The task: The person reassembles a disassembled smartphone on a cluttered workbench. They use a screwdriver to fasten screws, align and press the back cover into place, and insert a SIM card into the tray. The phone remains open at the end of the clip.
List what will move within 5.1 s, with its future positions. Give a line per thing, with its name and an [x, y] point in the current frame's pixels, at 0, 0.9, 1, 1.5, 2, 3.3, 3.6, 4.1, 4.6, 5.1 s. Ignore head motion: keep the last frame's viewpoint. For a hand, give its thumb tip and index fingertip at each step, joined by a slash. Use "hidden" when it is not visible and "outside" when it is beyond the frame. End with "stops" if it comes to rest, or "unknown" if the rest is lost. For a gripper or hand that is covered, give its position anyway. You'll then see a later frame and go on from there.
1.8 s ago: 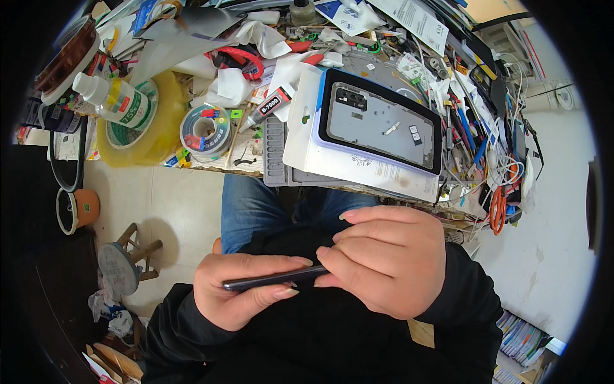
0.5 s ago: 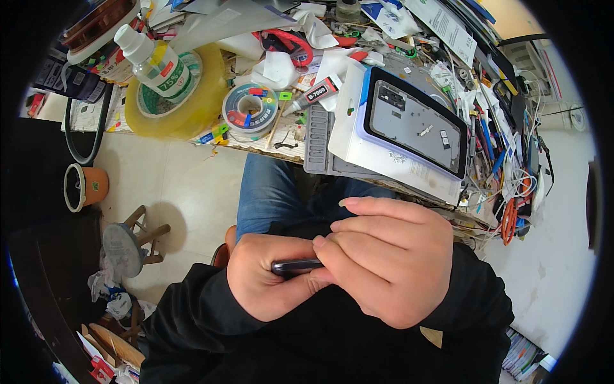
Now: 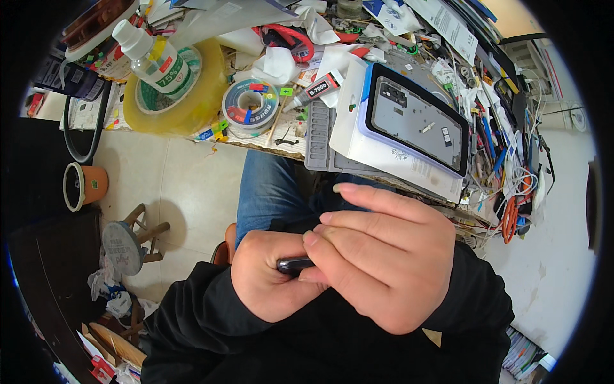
black smartphone without back cover: [307, 263] [350, 243] [347, 237] [385, 245] [357, 232] [324, 226] [312, 226] [320, 223] [321, 234] [325, 238]
left hand: [330, 274]/[324, 268] [321, 267]/[335, 238] [313, 260]/[320, 235] [339, 267]/[354, 236] [384, 276]/[381, 270] [348, 266]/[358, 253] [336, 254]/[343, 247] [303, 247]/[342, 221] [267, 259]/[334, 236] [260, 266]/[330, 219]
right hand: [318, 274]/[318, 238] [400, 250]/[434, 168] [424, 241]/[454, 156] [433, 246]/[456, 210] [412, 250]/[437, 191] [370, 249]/[393, 192] [364, 242]/[384, 192] [372, 256]/[391, 206] [366, 270]/[393, 221] [396, 262]/[413, 221]

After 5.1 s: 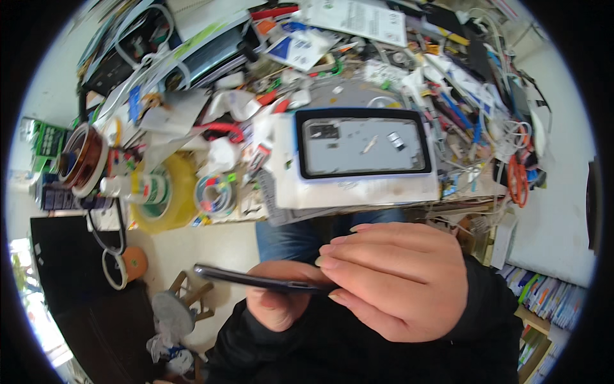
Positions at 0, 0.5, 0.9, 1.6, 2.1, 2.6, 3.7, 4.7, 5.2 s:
black smartphone without back cover: [276, 284] [288, 266] [293, 266] [294, 271] [294, 278] [290, 272] [300, 282] [286, 282] [299, 283]
metal tweezers: hidden [450, 79] [449, 78] [449, 271] [416, 298] [398, 309] [428, 288] [385, 324] [395, 309]
left hand: [243, 309]/[294, 264] [267, 275]/[282, 242] [274, 278]/[293, 237] [285, 291]/[307, 253] [283, 305]/[307, 264] [275, 300]/[295, 257] [293, 306]/[315, 270] [280, 297]/[300, 263] [291, 304]/[305, 247]
right hand: [342, 291]/[330, 260] [465, 138]/[467, 123] [466, 100]/[465, 90] [408, 305]/[410, 267] [371, 298]/[371, 283] [349, 308]/[360, 292] [353, 266]/[373, 247] [338, 323]/[344, 299] [355, 294]/[351, 257]

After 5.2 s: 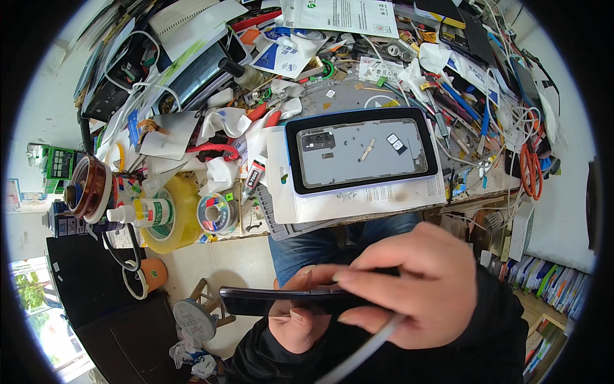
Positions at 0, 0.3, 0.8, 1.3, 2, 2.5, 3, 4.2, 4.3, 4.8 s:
black smartphone without back cover: [296, 300] [292, 307] [298, 311] [288, 311] [282, 300] [271, 306] [260, 307] [282, 267] [271, 261] [272, 259]
metal tweezers: [386, 332] [361, 345] [349, 345] [351, 341] [359, 344] [359, 345] [366, 344] [403, 279] [400, 274] [398, 286]
left hand: [291, 319]/[305, 262] [286, 331]/[289, 279] [303, 322]/[301, 267] [279, 337]/[283, 267] [260, 319]/[277, 261] [249, 323]/[280, 297] [222, 321]/[247, 295] [270, 279]/[271, 216] [271, 277]/[263, 215] [288, 279]/[302, 232]
right hand: [351, 312]/[342, 278] [344, 309]/[333, 295] [328, 312]/[323, 293] [336, 311]/[330, 289] [336, 308]/[327, 286] [337, 318]/[337, 292] [334, 323]/[332, 288] [353, 301]/[340, 268] [345, 299]/[338, 252] [355, 302]/[343, 244]

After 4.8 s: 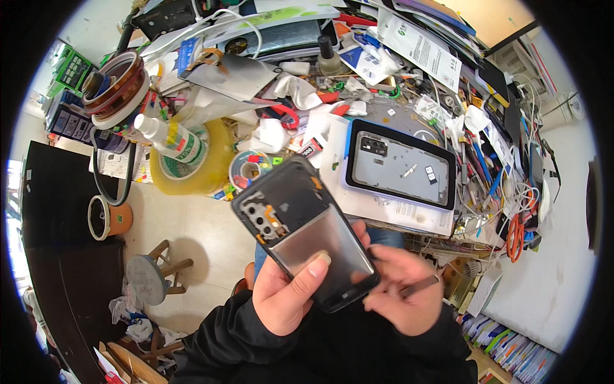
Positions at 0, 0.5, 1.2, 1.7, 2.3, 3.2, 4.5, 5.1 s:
black smartphone without back cover: [307, 235] [356, 276] [361, 278] [359, 279] [335, 245] [310, 261] [317, 257] [323, 260]
metal tweezers: [411, 289] [408, 251] [410, 251] [406, 246] [379, 321] [483, 172] hidden hidden
left hand: [323, 259]/[341, 219] [354, 303]/[363, 295] [360, 302]/[368, 300] [356, 301]/[370, 285] [353, 292]/[353, 227] [273, 292]/[324, 220] [261, 249]/[334, 237] [265, 256]/[345, 248]
right hand: [368, 297]/[370, 242] [357, 288]/[358, 214] [361, 289]/[362, 222] [361, 285]/[361, 215] [346, 321]/[379, 262] [475, 184]/[481, 169] [429, 182]/[434, 170] [429, 176]/[431, 169]

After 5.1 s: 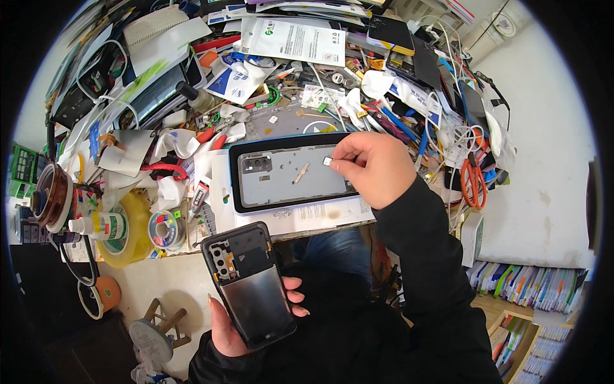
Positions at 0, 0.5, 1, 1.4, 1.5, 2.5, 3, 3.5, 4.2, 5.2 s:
black smartphone without back cover: [249, 285] [242, 293] [261, 320] [275, 336] [275, 338] [278, 337] [277, 331] [270, 319] [267, 312] [267, 300]
SIM tray with white cards: [331, 163] [339, 160] [323, 280] [319, 316] [319, 318] hidden hidden [312, 304] [309, 298] hidden
left hand: [195, 297]/[272, 266] [191, 297]/[269, 283] [272, 327]/[265, 310] [283, 343]/[280, 323] [284, 345]/[281, 324] [284, 344]/[277, 326] [284, 339]/[272, 323] [276, 331]/[265, 317] [276, 327]/[271, 315] [245, 326]/[273, 297]
right hand: [337, 165]/[338, 157] [344, 161]/[341, 159] [334, 276]/[326, 274] [330, 307]/[326, 310] [329, 309]/[327, 311] [321, 314]/[327, 312] [325, 314]/[327, 311] [319, 299]/[317, 294] [326, 300]/[309, 293] [319, 329]/[285, 267]

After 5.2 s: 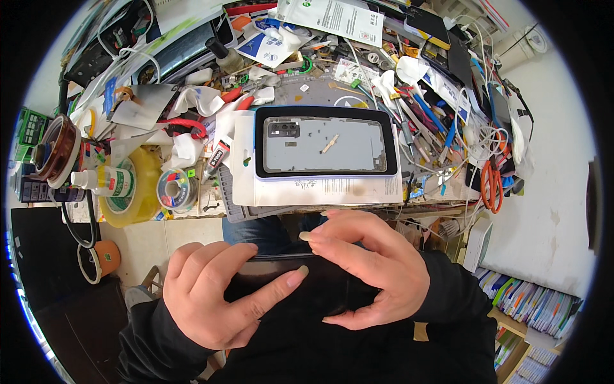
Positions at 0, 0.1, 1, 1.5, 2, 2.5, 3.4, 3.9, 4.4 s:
black smartphone without back cover: [280, 275] [281, 274] [311, 240] [316, 239] [318, 239] [318, 239] [337, 273] [334, 272] [331, 264]
left hand: [251, 302]/[287, 271] [250, 301]/[287, 269] [306, 288]/[305, 215] [309, 288]/[309, 216] [309, 289]/[312, 216] [307, 290]/[309, 217] [324, 316]/[324, 256] [307, 314]/[324, 256] [309, 315]/[333, 253]
right hand: [330, 312]/[309, 237] [331, 315]/[315, 232] [306, 292]/[345, 164] [309, 292]/[348, 168] unknown

